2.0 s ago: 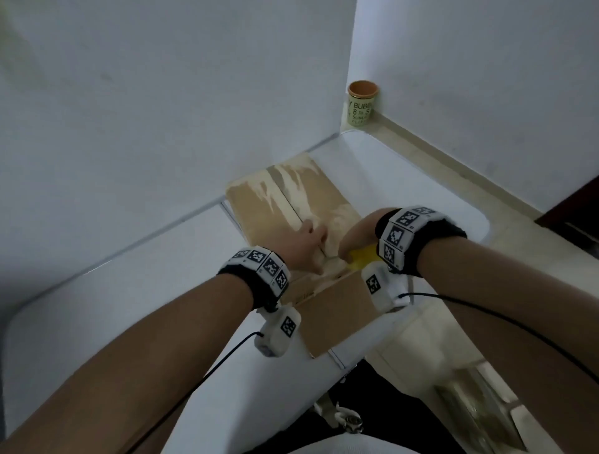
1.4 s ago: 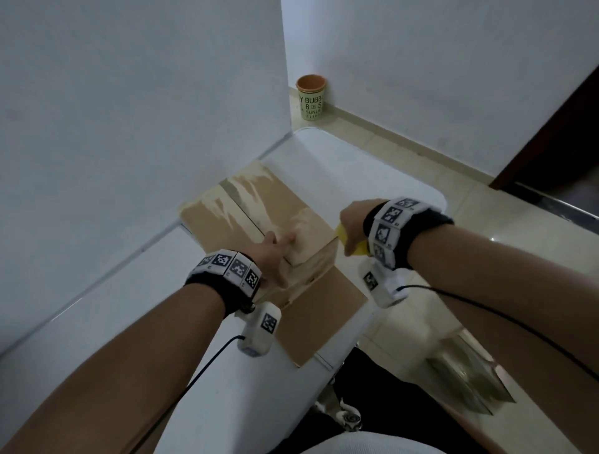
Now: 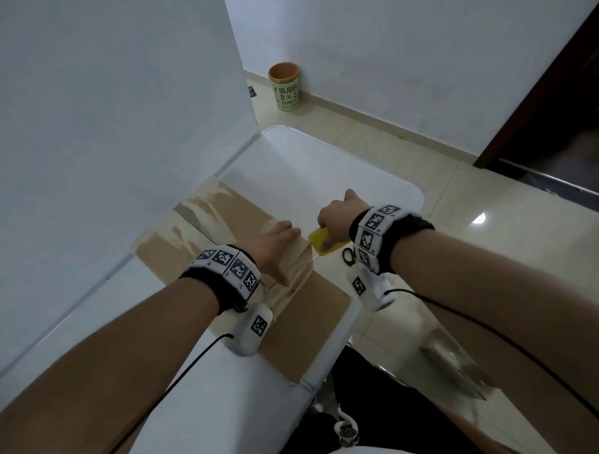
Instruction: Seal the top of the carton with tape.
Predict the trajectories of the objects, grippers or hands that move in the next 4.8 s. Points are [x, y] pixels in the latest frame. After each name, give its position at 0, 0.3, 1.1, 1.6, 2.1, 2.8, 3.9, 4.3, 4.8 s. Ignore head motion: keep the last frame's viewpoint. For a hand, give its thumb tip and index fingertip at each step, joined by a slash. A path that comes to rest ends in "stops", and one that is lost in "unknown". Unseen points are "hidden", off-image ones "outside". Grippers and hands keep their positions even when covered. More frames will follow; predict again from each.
yellow tape roll: [324, 242] [317, 231] [324, 231] [323, 211] [323, 199] [323, 208] stops
black-handled scissors: [349, 256] [349, 256] [349, 256] [349, 256] [349, 256] [358, 264] [361, 246] [345, 255] [331, 240]
left hand: [289, 284]/[299, 228] [289, 285]/[298, 228] [291, 285]/[299, 231] [292, 284]/[298, 231] [327, 231]/[322, 208] [317, 221]/[316, 220] [321, 217]/[317, 219] [320, 216]/[319, 216] [320, 217]/[320, 215]
right hand: [321, 246]/[336, 231] [320, 238]/[327, 232] [329, 238]/[337, 226] [323, 220]/[329, 218] [322, 211]/[323, 210] [362, 261]/[354, 257] [368, 254]/[374, 248] [339, 264]/[340, 262] [327, 251]/[326, 248]

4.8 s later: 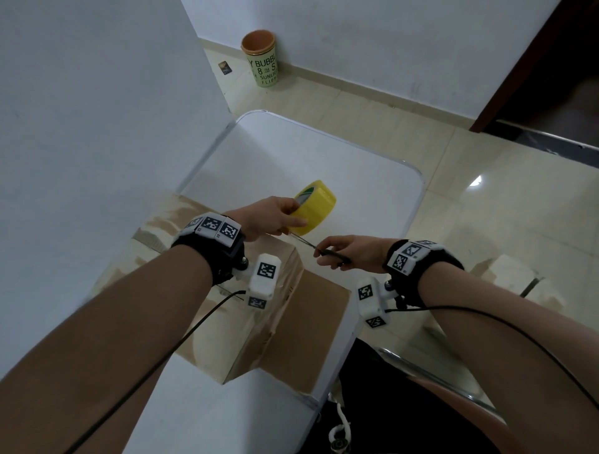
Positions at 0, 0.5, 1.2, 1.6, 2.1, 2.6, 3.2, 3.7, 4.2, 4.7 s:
yellow tape roll: [313, 207] [306, 200] [298, 189] [340, 194] [357, 196] stops
black-handled scissors: [322, 250] [330, 256] [328, 236] stops
left hand: [308, 223]/[307, 220] [306, 213]/[305, 212] [294, 203]/[290, 188] [304, 194]/[301, 164] [243, 226]/[251, 216] [242, 365]/[225, 312] [210, 391]/[202, 393] [201, 386]/[200, 385] [219, 381]/[202, 379] [232, 373]/[203, 376]
right hand: [319, 263]/[317, 257] [324, 269]/[327, 265] [319, 201]/[313, 166] [340, 207]/[347, 196] [301, 217]/[298, 220] [265, 285]/[275, 264] [225, 378]/[233, 367] [281, 327]/[277, 329] [235, 350]/[230, 358] [309, 283]/[298, 287]

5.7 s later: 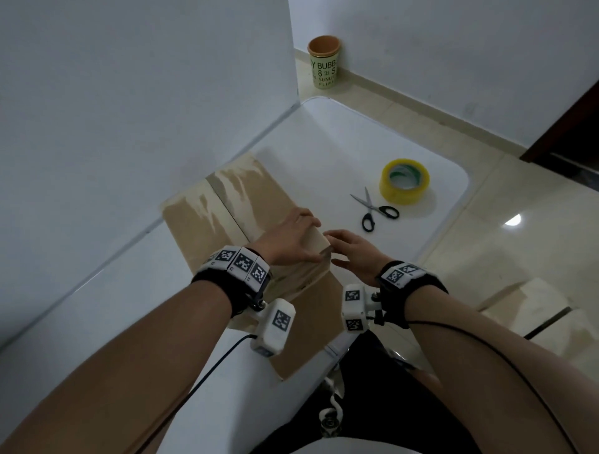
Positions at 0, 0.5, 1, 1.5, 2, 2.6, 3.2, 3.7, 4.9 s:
brown cardboard carton: [248, 239] [248, 239] [248, 239] [248, 239] [251, 235] [251, 221] [271, 201] [265, 202] [212, 235]
left hand: [326, 256]/[320, 223] [323, 256]/[319, 221] [318, 250]/[315, 219] [255, 277]/[275, 269] [250, 291]/[201, 263] [217, 239]/[186, 227] [256, 246]/[280, 205] [208, 202]/[182, 201] [161, 299]/[163, 283]
right hand: [327, 237]/[322, 235] [319, 228]/[323, 239] [314, 239]/[316, 231] [318, 237]/[317, 235] [287, 262]/[313, 225] [285, 240]/[313, 233] [330, 195]/[350, 174] [310, 151]/[329, 135] [245, 234]/[262, 232]

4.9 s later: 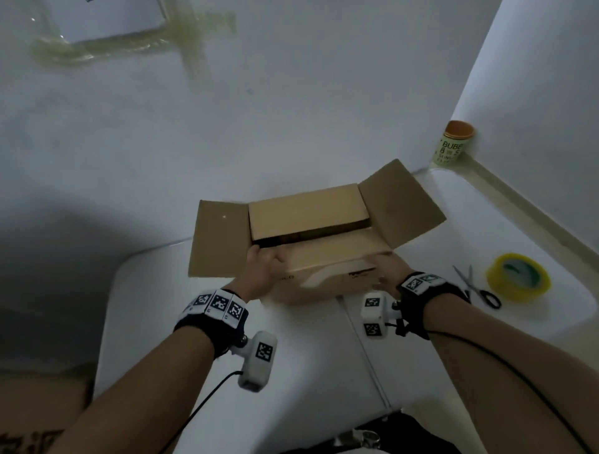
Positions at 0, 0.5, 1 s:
brown cardboard carton: [316, 243] [301, 221] [301, 219]
left hand: [277, 271]/[282, 260] [272, 251]/[273, 245] [273, 245]/[276, 237]
right hand: [359, 253]/[367, 259] [350, 222]/[354, 221] [351, 219]/[355, 201]

